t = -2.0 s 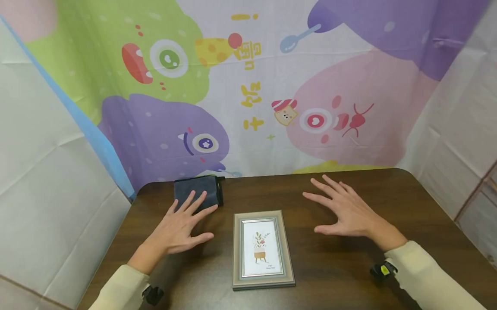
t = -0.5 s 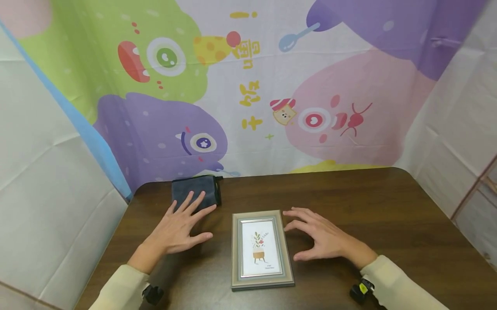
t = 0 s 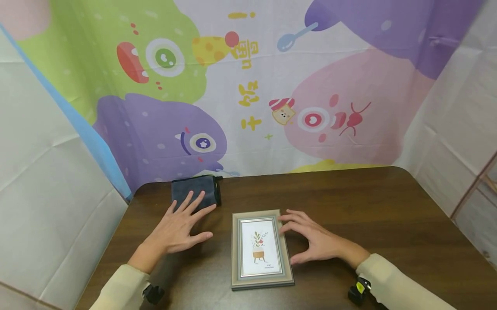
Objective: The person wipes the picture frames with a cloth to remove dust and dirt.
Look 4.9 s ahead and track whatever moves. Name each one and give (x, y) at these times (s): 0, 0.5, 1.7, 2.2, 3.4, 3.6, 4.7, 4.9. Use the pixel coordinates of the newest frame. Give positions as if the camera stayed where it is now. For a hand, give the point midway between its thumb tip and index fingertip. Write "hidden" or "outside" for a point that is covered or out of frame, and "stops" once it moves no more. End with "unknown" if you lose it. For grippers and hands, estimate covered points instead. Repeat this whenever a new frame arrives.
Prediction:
left hand: (213, 215) (215, 215) (213, 205) (209, 199) (204, 199) (202, 197) (198, 186) (197, 184)

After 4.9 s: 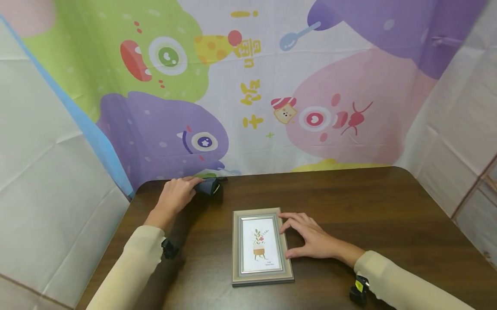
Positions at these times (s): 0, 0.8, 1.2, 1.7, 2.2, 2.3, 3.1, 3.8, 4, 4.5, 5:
dark gray folded cloth: (201, 185) (212, 190) (222, 197) (232, 207) (231, 212) (231, 212) (230, 224) (230, 247) (231, 251) (231, 251) (232, 239)
left hand: (199, 182) (211, 187) (222, 193) (228, 206) (233, 217) (233, 217) (235, 232) (236, 257) (237, 264) (237, 263) (237, 249)

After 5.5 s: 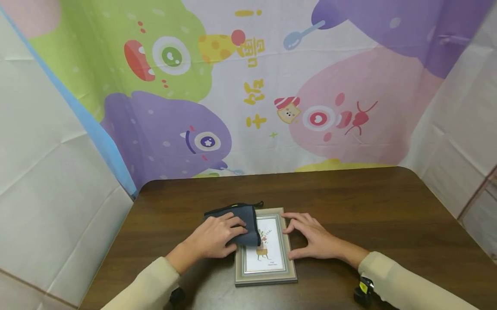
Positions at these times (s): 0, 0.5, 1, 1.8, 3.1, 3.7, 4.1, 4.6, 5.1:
dark gray folded cloth: (235, 224) (235, 216) (235, 217) (234, 236) (235, 258) (234, 238) (233, 224) (234, 216) (234, 210)
left hand: (240, 232) (240, 224) (239, 226) (239, 244) (240, 267) (240, 246) (238, 231) (238, 224) (234, 212)

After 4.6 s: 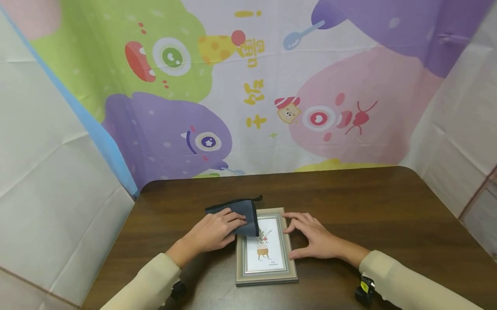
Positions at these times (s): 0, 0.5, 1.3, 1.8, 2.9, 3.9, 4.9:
dark gray folded cloth: (235, 216) (235, 210) (238, 204) (238, 206) (242, 207) (261, 208) (256, 211)
left hand: (239, 224) (235, 212) (237, 204) (241, 210) (247, 212) (268, 213) (261, 218)

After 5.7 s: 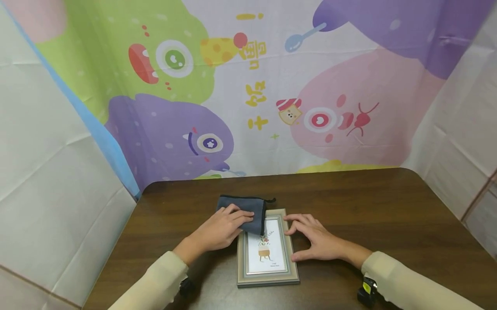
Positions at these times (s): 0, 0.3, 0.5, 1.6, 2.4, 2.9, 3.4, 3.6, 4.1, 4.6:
dark gray folded cloth: (243, 213) (245, 213) (248, 213) (261, 213) (252, 213) (245, 215) (244, 207) stops
left hand: (247, 221) (250, 220) (253, 220) (268, 219) (258, 219) (249, 221) (246, 208) stops

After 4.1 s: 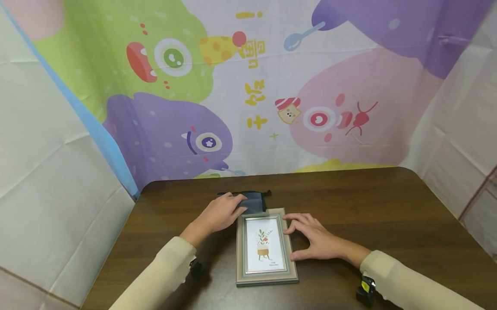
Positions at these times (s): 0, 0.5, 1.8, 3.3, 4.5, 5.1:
dark gray folded cloth: (243, 202) (243, 203) (263, 201) (262, 202) (246, 202) (252, 202)
left hand: (244, 202) (246, 204) (268, 199) (265, 199) (249, 201) (257, 201)

